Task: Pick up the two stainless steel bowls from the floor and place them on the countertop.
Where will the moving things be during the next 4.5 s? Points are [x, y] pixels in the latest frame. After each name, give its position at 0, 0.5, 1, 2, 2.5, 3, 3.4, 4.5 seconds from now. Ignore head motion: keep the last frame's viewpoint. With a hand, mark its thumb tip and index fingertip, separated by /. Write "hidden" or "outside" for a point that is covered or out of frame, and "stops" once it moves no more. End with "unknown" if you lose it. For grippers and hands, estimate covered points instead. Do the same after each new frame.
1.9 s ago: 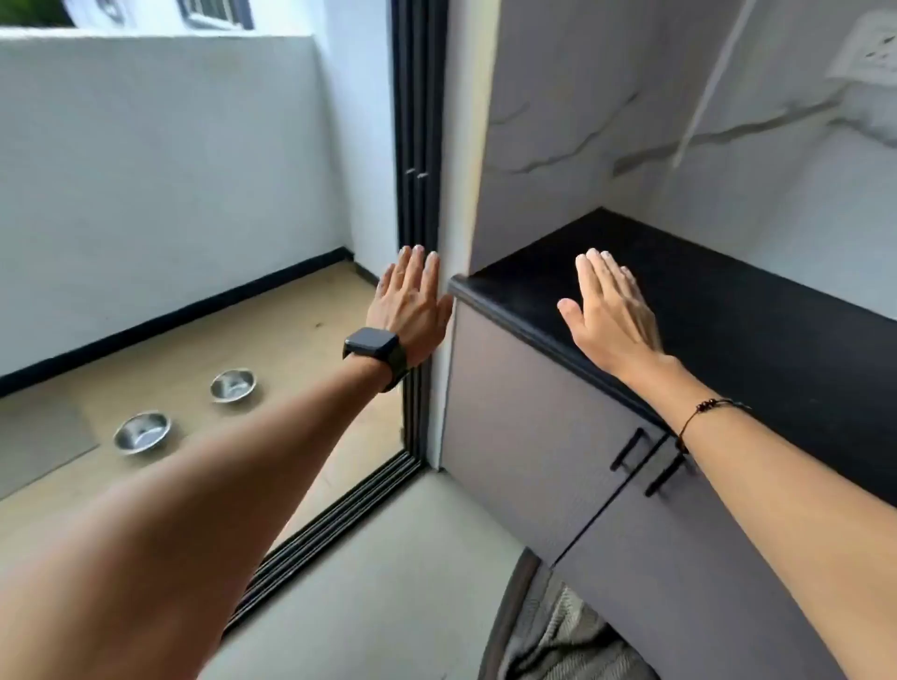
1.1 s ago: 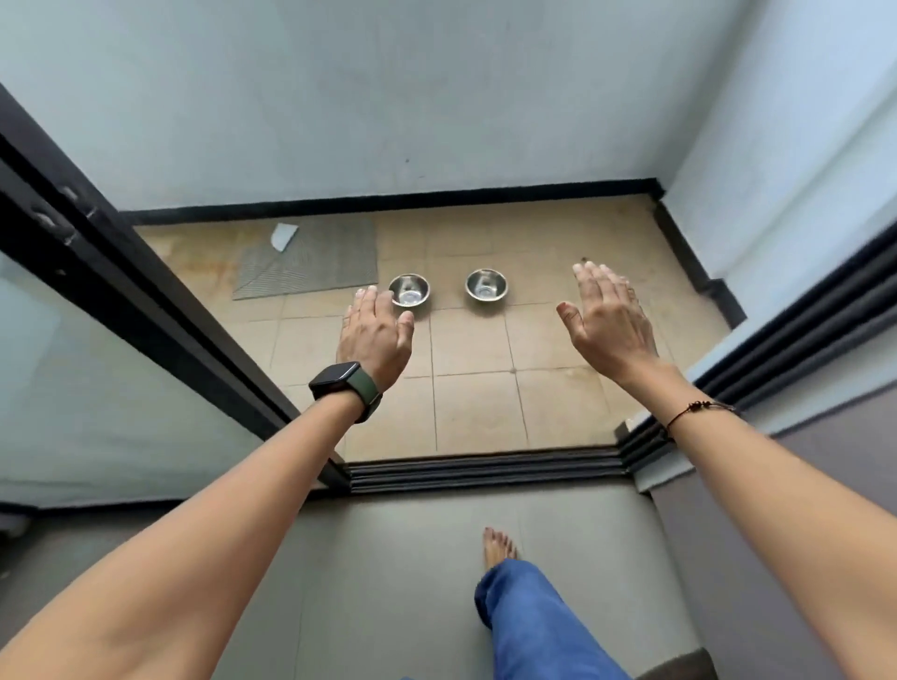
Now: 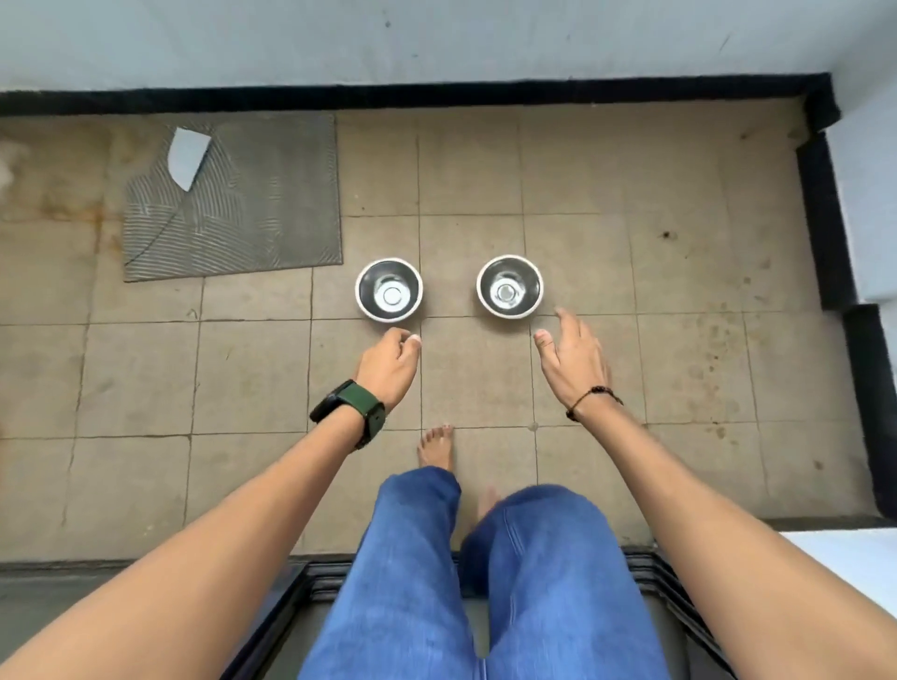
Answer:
stainless steel bowl: [390, 290] [390, 290] [381, 288] [728, 126] outside hidden hidden hidden
stainless steel bowl: [510, 286] [510, 286] [509, 285] outside hidden hidden hidden hidden
left hand: [412, 333]/[411, 340] [412, 312]/[409, 325] [434, 430]/[419, 420] [642, 178]/[652, 107] outside outside unknown
right hand: [540, 329]/[557, 308] [516, 307]/[528, 306] [514, 315]/[517, 311] [877, 357]/outside outside unknown

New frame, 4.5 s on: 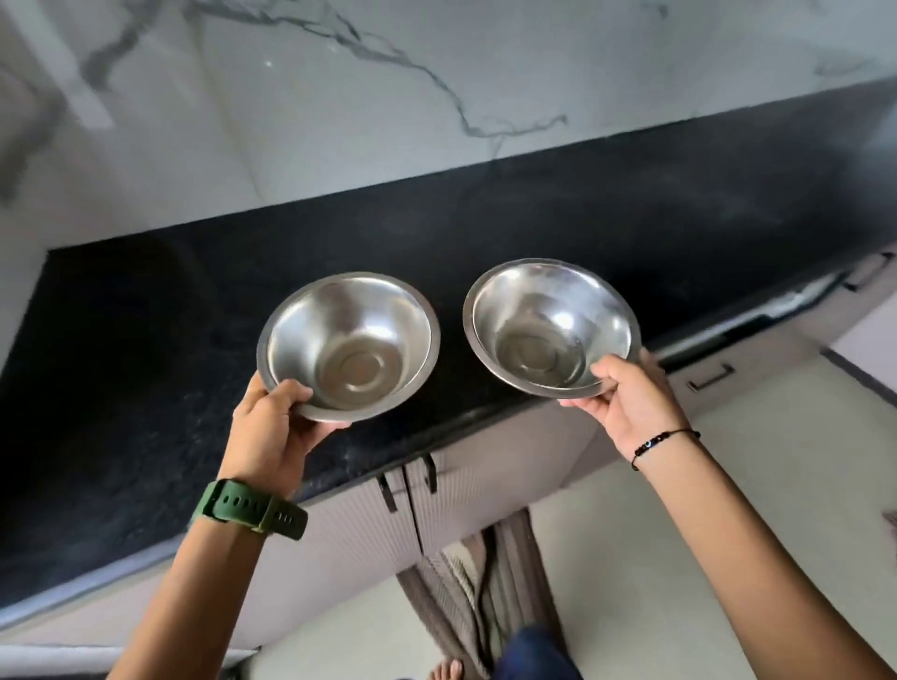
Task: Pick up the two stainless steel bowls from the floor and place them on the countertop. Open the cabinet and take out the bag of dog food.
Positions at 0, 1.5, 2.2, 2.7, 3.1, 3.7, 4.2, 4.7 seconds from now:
stainless steel bowl: [349, 346] [309, 177] [309, 10] [309, 10] hidden hidden hidden hidden
stainless steel bowl: [551, 328] [439, 142] outside outside hidden hidden hidden hidden
left hand: [308, 390]/[305, 352] [271, 273]/[262, 269] [234, 122]/[183, 120] outside outside unknown
right hand: [591, 368]/[589, 337] [471, 227]/[473, 220] [453, 90]/[468, 71] outside outside outside unknown

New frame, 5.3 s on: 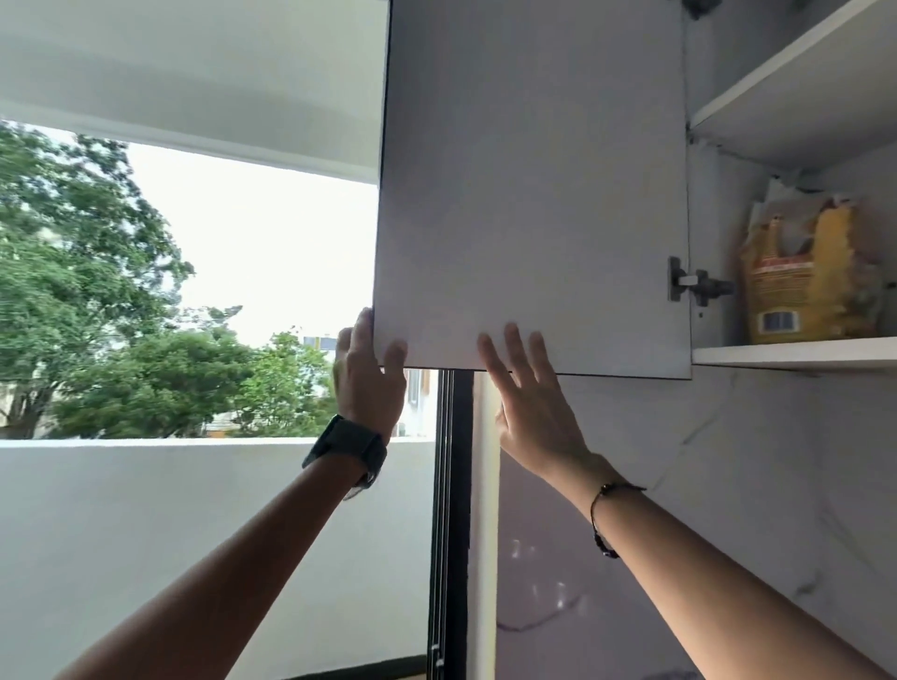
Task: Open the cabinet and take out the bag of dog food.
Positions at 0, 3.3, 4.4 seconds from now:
cabinet door with WS 19 label: [533, 182] hidden [532, 244]
yellow dog food bag: [809, 269] hidden [762, 278]

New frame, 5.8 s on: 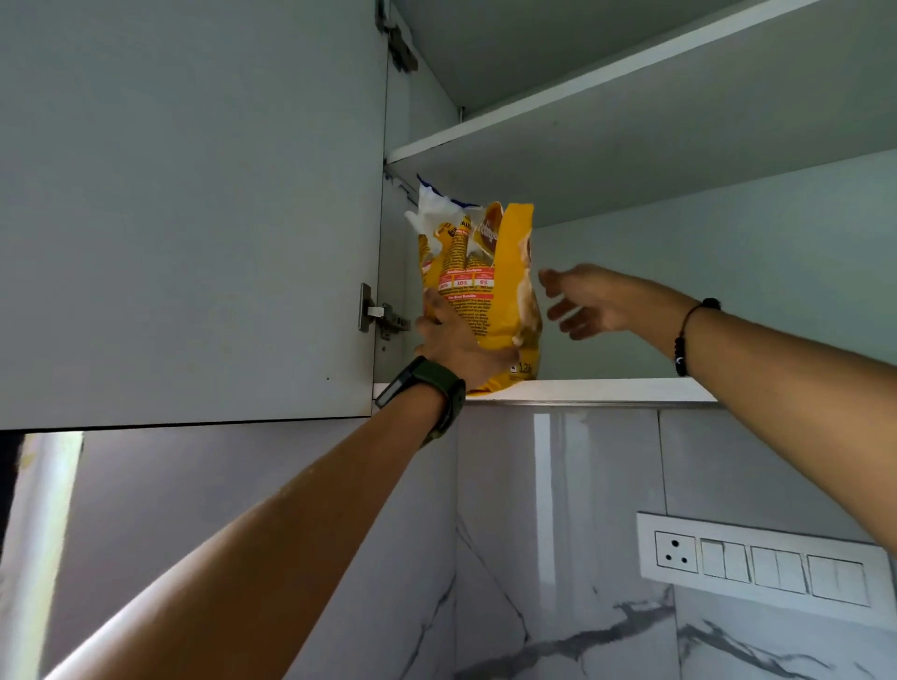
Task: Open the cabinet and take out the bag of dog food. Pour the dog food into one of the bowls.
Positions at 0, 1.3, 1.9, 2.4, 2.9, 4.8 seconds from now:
yellow dog food bag: [476, 287] [475, 538] outside outside outside hidden
left hand: [524, 345]/[428, 280] outside/[396, 523] outside unknown
right hand: [536, 275]/[542, 299] [574, 467]/[509, 518] outside unknown

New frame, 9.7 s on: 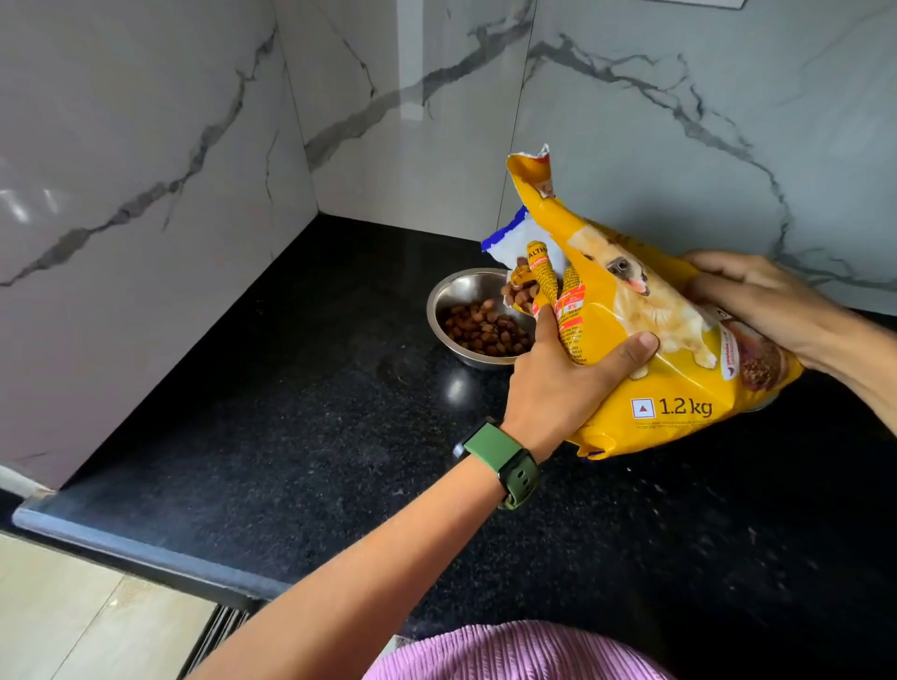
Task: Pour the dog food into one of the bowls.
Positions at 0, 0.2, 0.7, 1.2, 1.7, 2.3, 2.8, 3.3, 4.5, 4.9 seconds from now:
yellow dog food bag: [639, 332] [641, 331] [638, 334] [640, 329] [637, 334] [643, 322] [646, 322] [647, 326] [592, 368] [582, 352]
left hand: [666, 337]/[575, 294] [676, 338]/[592, 308] [674, 336]/[586, 304] [661, 330]/[591, 304] [657, 338]/[594, 312] [663, 326]/[595, 298] [664, 326]/[600, 297] [665, 332]/[594, 299] [607, 430]/[566, 300] [576, 432]/[570, 306]
right hand: [672, 283]/[655, 289] [672, 281]/[655, 290] [668, 285]/[647, 293] [666, 277]/[651, 284] [663, 282]/[647, 294] [666, 271]/[650, 279] [667, 267]/[655, 278] [667, 269]/[651, 275] [636, 397]/[624, 378] [627, 383]/[612, 368]

